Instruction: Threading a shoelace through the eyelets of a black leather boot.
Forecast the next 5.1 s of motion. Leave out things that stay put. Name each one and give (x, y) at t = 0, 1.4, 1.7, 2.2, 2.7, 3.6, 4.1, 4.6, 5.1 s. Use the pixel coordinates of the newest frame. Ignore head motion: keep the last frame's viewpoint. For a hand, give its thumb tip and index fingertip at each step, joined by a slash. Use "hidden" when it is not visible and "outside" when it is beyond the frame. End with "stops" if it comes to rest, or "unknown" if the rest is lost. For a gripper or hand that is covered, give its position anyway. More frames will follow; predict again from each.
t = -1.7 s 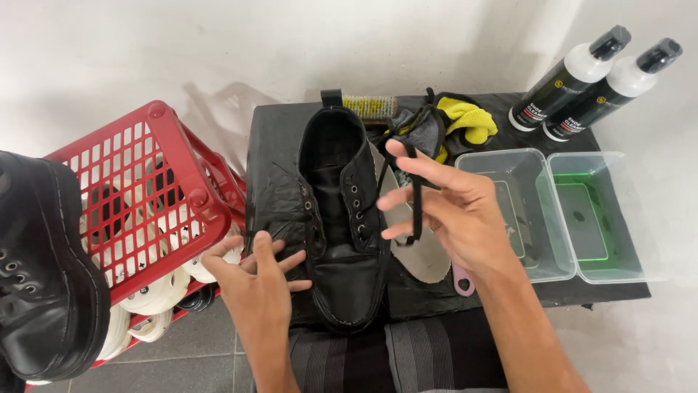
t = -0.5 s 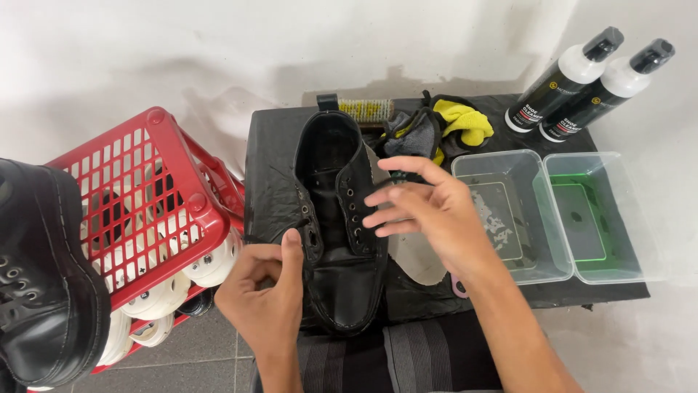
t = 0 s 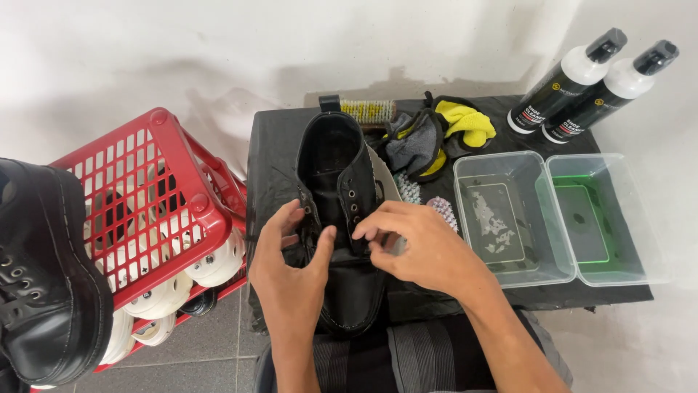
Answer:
black shoelace: (365, 235) (397, 232) (394, 217) (391, 219) (388, 222) (392, 225) (390, 216) (388, 221) (384, 219)
left hand: (329, 230)/(296, 201) (317, 224)/(307, 210) (328, 227)/(305, 207) (321, 225)/(303, 206) (333, 223)/(329, 209) (342, 227)/(346, 206) (322, 218)/(300, 219) (316, 216)/(304, 205) (314, 218)/(303, 205)
right hand: (376, 245)/(356, 242) (399, 191)/(390, 186) (371, 214)/(361, 204) (368, 214)/(361, 206) (375, 216)/(366, 208) (370, 210)/(361, 204) (370, 211)/(365, 208) stops

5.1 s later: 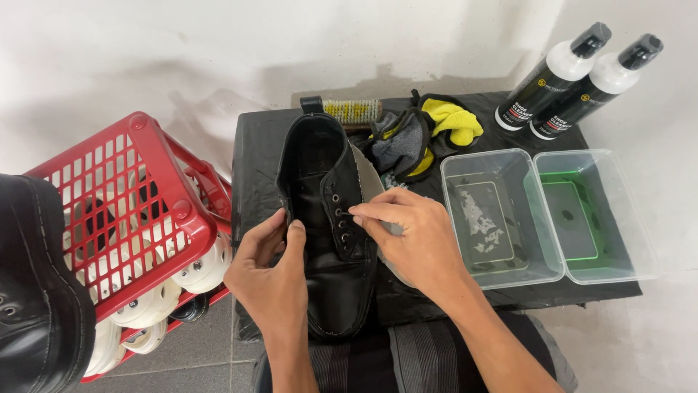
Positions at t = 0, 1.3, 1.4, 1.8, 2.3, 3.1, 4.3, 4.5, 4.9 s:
black shoelace: (369, 223) (352, 222) (353, 222) (356, 214) (346, 217) (368, 215) (356, 207) (376, 202) (267, 248)
left hand: (296, 224)/(285, 210) (324, 225)/(329, 220) (324, 226)/(328, 223) (317, 224)/(324, 222) (287, 224)/(301, 223) (306, 239)/(270, 214) (297, 229)/(278, 216) (296, 232)/(274, 221) (224, 241)/(237, 249)
right hand: (358, 215)/(349, 213) (356, 215)/(338, 208) (354, 216)/(335, 207) (351, 215)/(342, 207) (364, 210)/(351, 203) (380, 197)/(380, 202) (368, 205)/(351, 201) (383, 195)/(361, 187) (384, 193)/(374, 174)

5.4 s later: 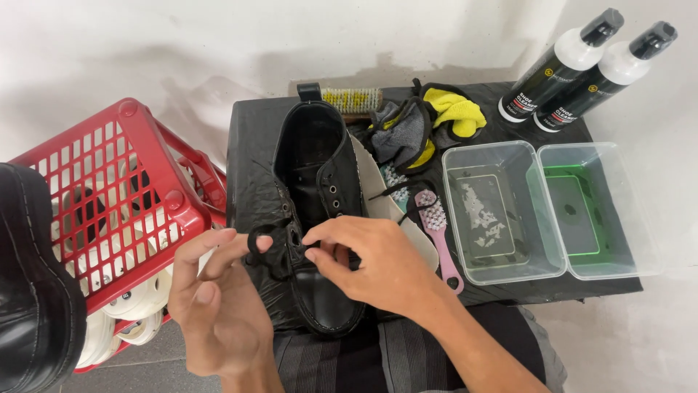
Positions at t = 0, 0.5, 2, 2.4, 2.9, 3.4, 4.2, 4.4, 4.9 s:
black shoelace: (262, 238) (269, 259) (380, 219) (381, 220) (374, 216) (375, 203) (372, 211) (369, 207) (359, 206)
left hand: (211, 289)/(227, 237) (165, 334)/(247, 241) (287, 230)/(295, 214) (305, 240)/(321, 207) (320, 229)/(326, 206) (309, 228)/(328, 211) (322, 220)/(335, 200) (323, 220)/(328, 200) (320, 214)/(331, 210)
right hand: (309, 255)/(304, 248) (286, 297)/(291, 294) (386, 201)/(387, 174) (386, 192)/(381, 187) (373, 176)/(374, 167) (358, 202)/(351, 204) (354, 213)/(347, 213) (354, 211)/(347, 212) (346, 208)/(339, 204)

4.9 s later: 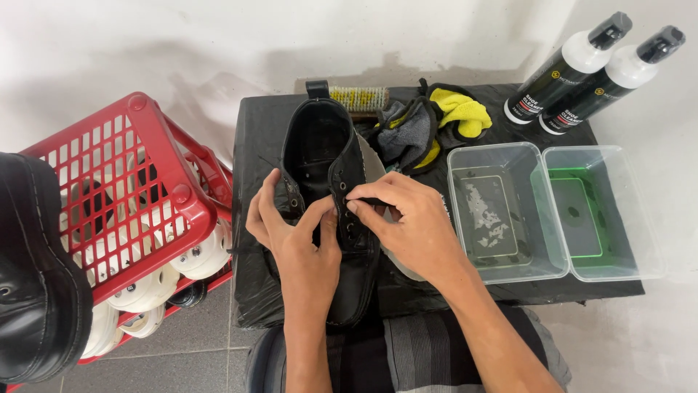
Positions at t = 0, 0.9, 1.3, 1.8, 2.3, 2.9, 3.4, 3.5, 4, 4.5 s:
black shoelace: (365, 203) (371, 212) (331, 216) (278, 215) (361, 207) (325, 216) (312, 209) (312, 209) (303, 215) (293, 220)
left hand: (327, 210)/(338, 206) (290, 223)/(287, 210) (317, 212)/(322, 203) (241, 216)/(244, 220) (319, 209)/(327, 195) (311, 202)/(312, 209) (307, 214)/(305, 191) (311, 207)/(308, 191) (287, 201)/(284, 213) (271, 212)/(274, 248)
right hand: (353, 205)/(346, 200) (382, 179)/(374, 186) (333, 228)/(352, 235) (336, 241)/(380, 243) (339, 259)/(406, 255) (328, 244)/(382, 253) (334, 241)/(386, 266) (335, 241)/(384, 266) (345, 242)/(384, 267) (336, 239)/(376, 250)

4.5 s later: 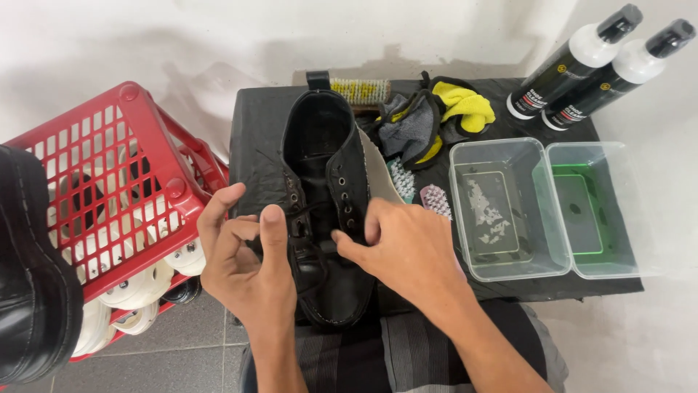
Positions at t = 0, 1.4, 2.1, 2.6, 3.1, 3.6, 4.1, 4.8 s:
black shoelace: (294, 216) (306, 237) (346, 208) (330, 215) (300, 211) (290, 216) (274, 215) (274, 222)
left hand: (272, 208)/(275, 246) (266, 219)/(300, 232) (294, 211)/(279, 201) (289, 216)/(272, 194) (295, 224)/(275, 192) (283, 200)/(278, 192) (245, 207)/(251, 208) (285, 213)/(279, 192)
right hand: (337, 236)/(379, 248) (318, 249)/(309, 228) (359, 203)/(348, 195) (324, 216)/(309, 192) (308, 213)/(298, 206) (302, 203)/(295, 205) (393, 150)/(374, 148) (348, 183)/(343, 184)

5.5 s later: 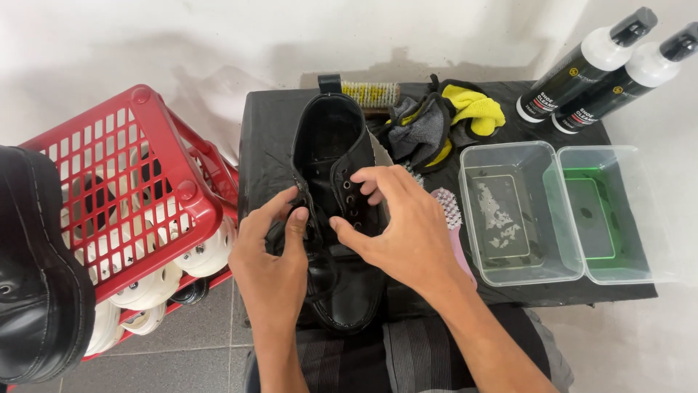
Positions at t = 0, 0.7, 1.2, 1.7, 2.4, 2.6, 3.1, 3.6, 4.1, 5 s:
black shoelace: (286, 227) (283, 229) (305, 242) (336, 227) (427, 223) (416, 211) (383, 196) (332, 233) (284, 240) (323, 288)
left hand: (301, 210)/(295, 190) (253, 213)/(255, 211) (264, 222)/(265, 207) (259, 214)/(271, 259) (245, 219)/(261, 231) (256, 232)/(263, 249) (229, 245)/(255, 214) (325, 236)/(332, 221) (239, 234)/(249, 206) (304, 297)/(308, 251)
right hand: (337, 223)/(353, 182) (350, 220)/(357, 185) (329, 233)/(341, 246) (373, 217)/(393, 238) (538, 153)/(484, 156) (465, 175)/(454, 168) (393, 197)/(355, 195) (338, 317)/(319, 313) (352, 235)/(346, 258) (349, 274)/(319, 280)

